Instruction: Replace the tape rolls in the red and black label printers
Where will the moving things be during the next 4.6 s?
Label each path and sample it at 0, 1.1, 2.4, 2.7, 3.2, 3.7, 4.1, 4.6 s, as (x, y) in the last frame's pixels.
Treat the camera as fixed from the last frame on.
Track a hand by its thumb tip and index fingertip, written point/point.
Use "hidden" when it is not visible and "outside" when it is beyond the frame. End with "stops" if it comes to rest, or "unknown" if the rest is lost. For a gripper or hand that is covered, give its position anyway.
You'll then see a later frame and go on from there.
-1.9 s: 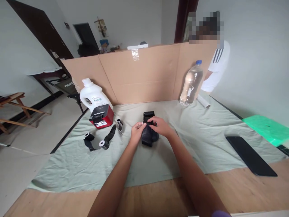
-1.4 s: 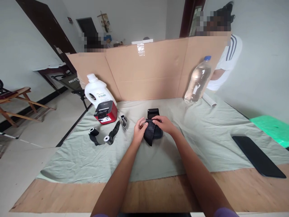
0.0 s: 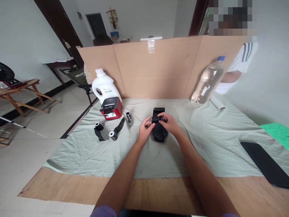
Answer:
black tape roll with long strip: (156, 120) (85, 138) stops
black tape roll with white core: (98, 127) (98, 127) (156, 115) (159, 117) (157, 121) stops
left hand: (156, 123)/(152, 117) (89, 136)/(85, 135) (155, 129)/(149, 117) (155, 131)/(152, 122) (157, 133)/(157, 126) (156, 135)/(159, 129) (154, 136)/(160, 128) (156, 135)/(162, 133)
right hand: (160, 121)/(158, 117) (171, 118)/(174, 115) (159, 115)/(158, 111) (164, 118)/(160, 114) (163, 121)/(159, 118) (163, 122)/(160, 119) (163, 122)/(160, 119) (163, 111)/(164, 103)

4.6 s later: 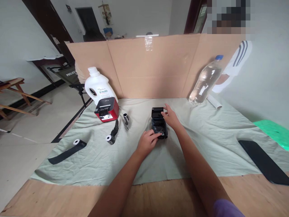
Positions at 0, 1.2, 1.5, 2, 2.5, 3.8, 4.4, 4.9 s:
black label printer: (159, 126) (159, 129) (171, 115) (207, 108) (210, 113) stops
red label printer with black lid: (107, 110) (107, 110) (107, 110) (107, 110) (107, 110) (111, 103) (160, 119) (160, 120)
left hand: (156, 137)/(162, 134) (156, 138)/(153, 124) (170, 123)/(167, 112) (206, 117)/(202, 109) (197, 125)/(195, 114) (104, 108)/(104, 101) (155, 122)/(150, 113) (154, 124)/(149, 114)
right hand: (162, 112)/(163, 104) (157, 120)/(161, 124) (174, 108)/(172, 111) (219, 106)/(214, 105) (226, 107)/(224, 107) (111, 114)/(117, 95) (161, 127)/(168, 113) (161, 128)/(169, 114)

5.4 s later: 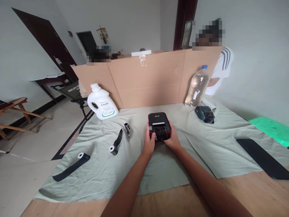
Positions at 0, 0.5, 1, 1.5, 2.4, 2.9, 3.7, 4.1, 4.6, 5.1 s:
red label printer with black lid: (159, 126) (159, 126) (159, 127) (159, 127) (159, 129) (158, 128) (157, 129) (157, 129) (156, 130) (153, 130)
left hand: (154, 131)/(148, 122) (154, 133)/(148, 123) (155, 136)/(150, 126) (156, 137)/(151, 127) (150, 137)/(151, 129) (151, 139)/(149, 122) stops
right hand: (161, 135)/(168, 120) (161, 135)/(168, 120) (160, 137)/(169, 121) (162, 136)/(168, 122) (162, 137)/(168, 122) (163, 136)/(170, 121) (161, 137)/(171, 120) (161, 137)/(171, 121) (162, 138)/(168, 122) (159, 121)/(155, 122)

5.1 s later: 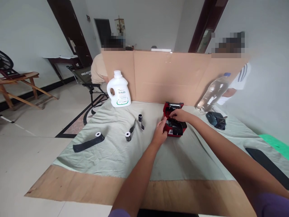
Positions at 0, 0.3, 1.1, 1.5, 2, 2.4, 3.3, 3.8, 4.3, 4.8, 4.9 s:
black tape roll with white core: (128, 136) (128, 136) (128, 136) (128, 136) (135, 131) (156, 115) (166, 121) (169, 113) (170, 121) (176, 117) (174, 118)
black tape roll with curled strip: (174, 121) (173, 121) (117, 119) (119, 125) stops
right hand: (175, 118)/(170, 118) (174, 122)/(170, 122) (118, 122)/(114, 118) (121, 125)/(117, 118) (139, 133)/(133, 129) (158, 111)/(161, 117) (170, 112)/(168, 117) (172, 115)/(173, 113) (179, 121)/(170, 117) (180, 117)/(175, 113) (178, 119)/(173, 115)

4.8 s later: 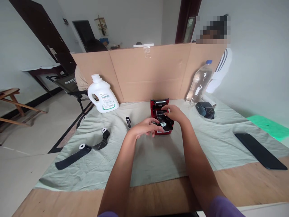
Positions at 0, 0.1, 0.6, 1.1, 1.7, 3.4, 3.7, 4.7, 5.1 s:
red label printer with black lid: (162, 121) (162, 121) (162, 121) (162, 121) (162, 120) (164, 121) (163, 121) (162, 120) (147, 114)
left hand: (163, 128)/(160, 122) (164, 129)/(159, 124) (162, 129)/(164, 121) (161, 126)/(164, 124) (151, 122)/(153, 118) (153, 120)/(153, 111) (153, 120)/(154, 112) (154, 121)/(152, 114) (141, 115)/(140, 107)
right hand: (166, 114)/(161, 111) (165, 115)/(160, 112) (164, 112)/(163, 109) (169, 106)/(168, 106) (170, 116)/(166, 109) (172, 112)/(167, 112) (172, 112)/(167, 111) (173, 119)/(169, 115) (151, 124)/(155, 108)

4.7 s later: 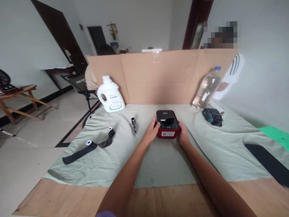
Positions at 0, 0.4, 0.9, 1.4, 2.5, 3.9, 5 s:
black label printer: (212, 116) (212, 116) (212, 116) (212, 116) hidden (167, 132) (167, 132)
red label printer with black lid: (168, 124) (155, 116) (111, 113) (114, 113) (116, 114) stops
left hand: (159, 124)/(157, 118) (147, 117)/(146, 109) (105, 113)/(108, 108) (103, 112)/(105, 109) (182, 180)/(186, 163) unknown
right hand: (178, 123)/(174, 119) (156, 127)/(161, 111) (111, 118)/(113, 109) (120, 117)/(120, 111) unknown

